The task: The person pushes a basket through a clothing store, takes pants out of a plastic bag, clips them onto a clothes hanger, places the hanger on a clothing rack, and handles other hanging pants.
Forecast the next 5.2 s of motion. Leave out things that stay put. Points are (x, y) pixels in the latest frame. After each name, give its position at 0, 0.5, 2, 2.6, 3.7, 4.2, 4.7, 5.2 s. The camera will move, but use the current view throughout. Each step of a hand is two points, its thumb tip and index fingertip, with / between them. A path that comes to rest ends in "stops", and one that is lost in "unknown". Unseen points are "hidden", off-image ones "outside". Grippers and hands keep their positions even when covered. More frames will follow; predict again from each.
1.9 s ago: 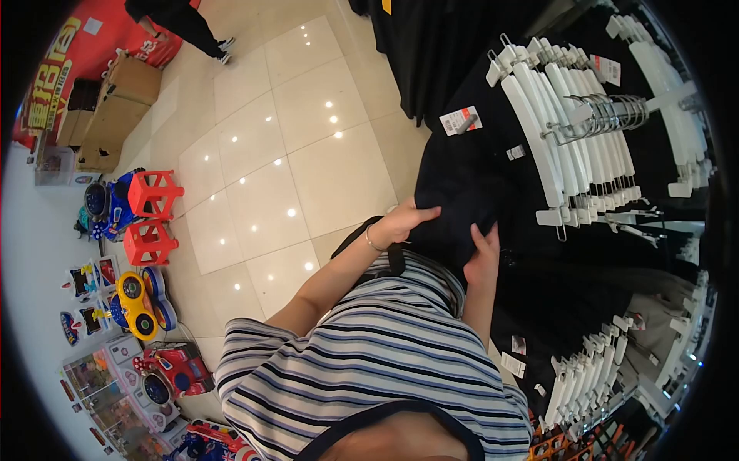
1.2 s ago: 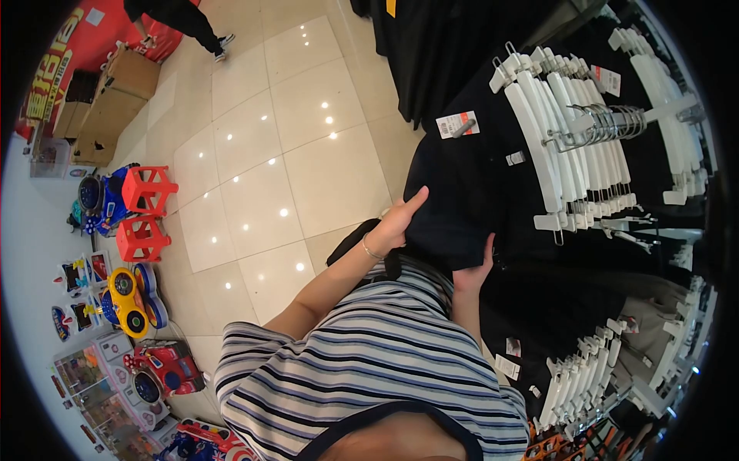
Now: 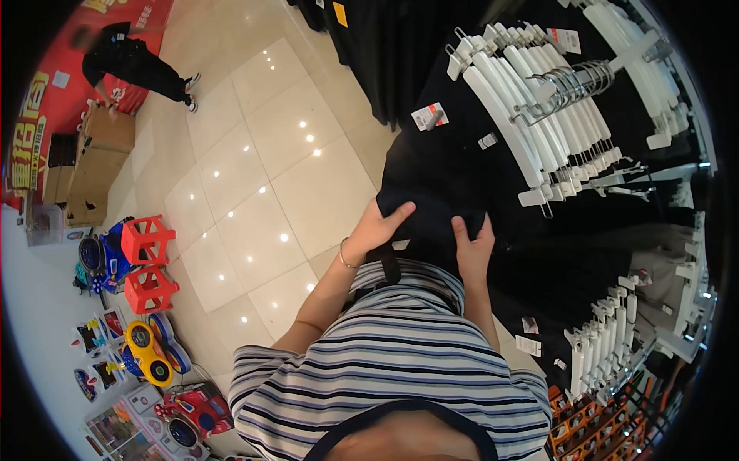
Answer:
dark navy pants with white tag: (439, 179) (439, 174) (457, 135) stops
black pants with yellow tag: (379, 48) (379, 48) (363, 28) (348, 25) (350, 30) (356, 39) (356, 23) (356, 23)
gray shopping basket with orange handle: hidden hidden hidden hidden hidden (385, 266) (385, 266) (404, 329)
left hand: (409, 203)/(412, 196) (388, 168)/(403, 171) (299, 78)/(304, 88) (314, 49)/(329, 54) (306, 7)/(320, 11) (304, 36)/(310, 34) (263, 83)/(275, 85) (274, 158)/(284, 161)
right hand: (460, 218)/(464, 205) (477, 201)/(470, 198) (367, 42)/(379, 50) (370, 27)/(360, 21) (355, 31)/(352, 28) (341, 67)/(348, 58) (343, 266)/(358, 271) (398, 356)/(415, 373)

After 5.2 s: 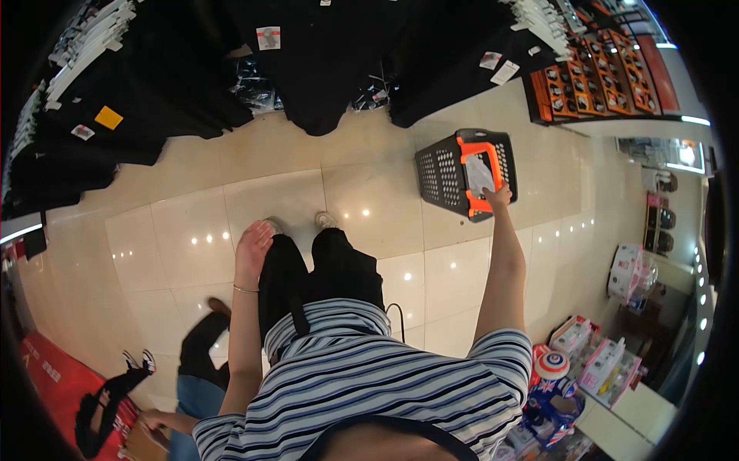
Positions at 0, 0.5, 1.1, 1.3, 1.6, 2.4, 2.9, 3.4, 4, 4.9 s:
black pants with yellow tag: (150, 98) (150, 98) (150, 98) (150, 98) (150, 98) (150, 98) (150, 98) (156, 79) (159, 112) (154, 119)
gray shopping basket with orange handle: (464, 173) (447, 182) (327, 243) (278, 275) (243, 277) (157, 266) (129, 228) (134, 227) (135, 233) (135, 233)
left hand: (253, 230)/(259, 223) (280, 268)/(285, 260) (266, 321)/(257, 309) (260, 331)/(252, 322) (268, 330)/(265, 325) (193, 288)/(190, 288) (141, 258)/(140, 262) (141, 250)/(130, 249) (142, 157)/(145, 152) (119, 164)/(128, 155)
right hand: (484, 190)/(503, 182) (438, 192)/(441, 193) (321, 283)/(324, 276) (288, 313)/(288, 304) (278, 330)/(274, 319) (191, 279)/(186, 275) (129, 203)/(120, 190) (151, 108)/(158, 95) (168, 114)/(160, 115) (164, 124)/(156, 134)

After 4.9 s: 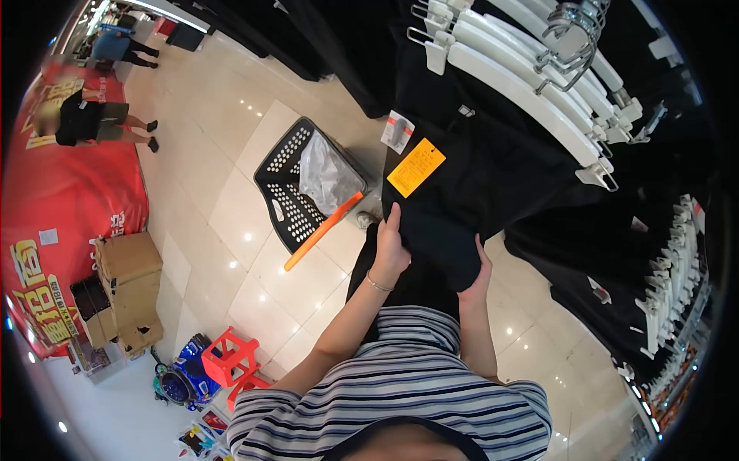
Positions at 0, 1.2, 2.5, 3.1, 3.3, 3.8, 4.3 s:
black pants with yellow tag: (462, 184) (472, 190) (468, 188) (458, 180) (460, 184) (460, 180) (485, 142)
left hand: (399, 206)/(412, 199) (405, 213)/(420, 212) (413, 252)/(419, 242) (413, 243)/(413, 251) (399, 238)/(411, 256) (396, 246)/(399, 236) (332, 222)/(317, 228)
right hand: (483, 239)/(463, 230) (497, 233)/(493, 223) (486, 249)/(463, 238) (461, 256)/(465, 240) (480, 251)/(476, 238) (475, 266)/(482, 246) (475, 251)/(471, 236)

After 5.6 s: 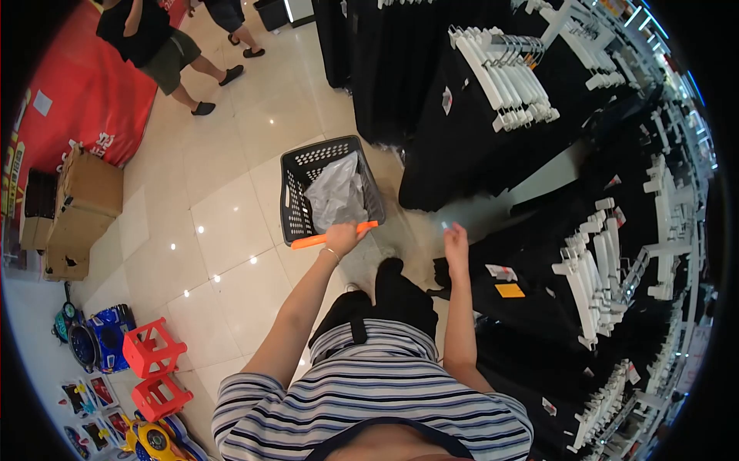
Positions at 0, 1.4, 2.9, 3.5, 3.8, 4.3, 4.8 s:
black pants with white tag: (450, 144) (432, 159) (430, 132) (426, 138) (436, 142) (437, 125) (437, 125)
gray shopping basket with orange handle: (331, 190) (323, 135) (323, 135) (323, 135) (316, 132) (302, 116) (293, 95)
left hand: (369, 230)/(352, 231) (409, 177)/(403, 170) (391, 121)/(395, 135) (356, 140)/(349, 137) (349, 163)/(337, 161) (339, 143)/(327, 144) (324, 118)/(313, 119)
right hand: (446, 231)/(452, 224) (453, 168)/(439, 167) (458, 143)/(450, 144) (440, 165)/(442, 161) (430, 191)/(429, 190) (392, 160)/(392, 160) (373, 114)/(377, 113)

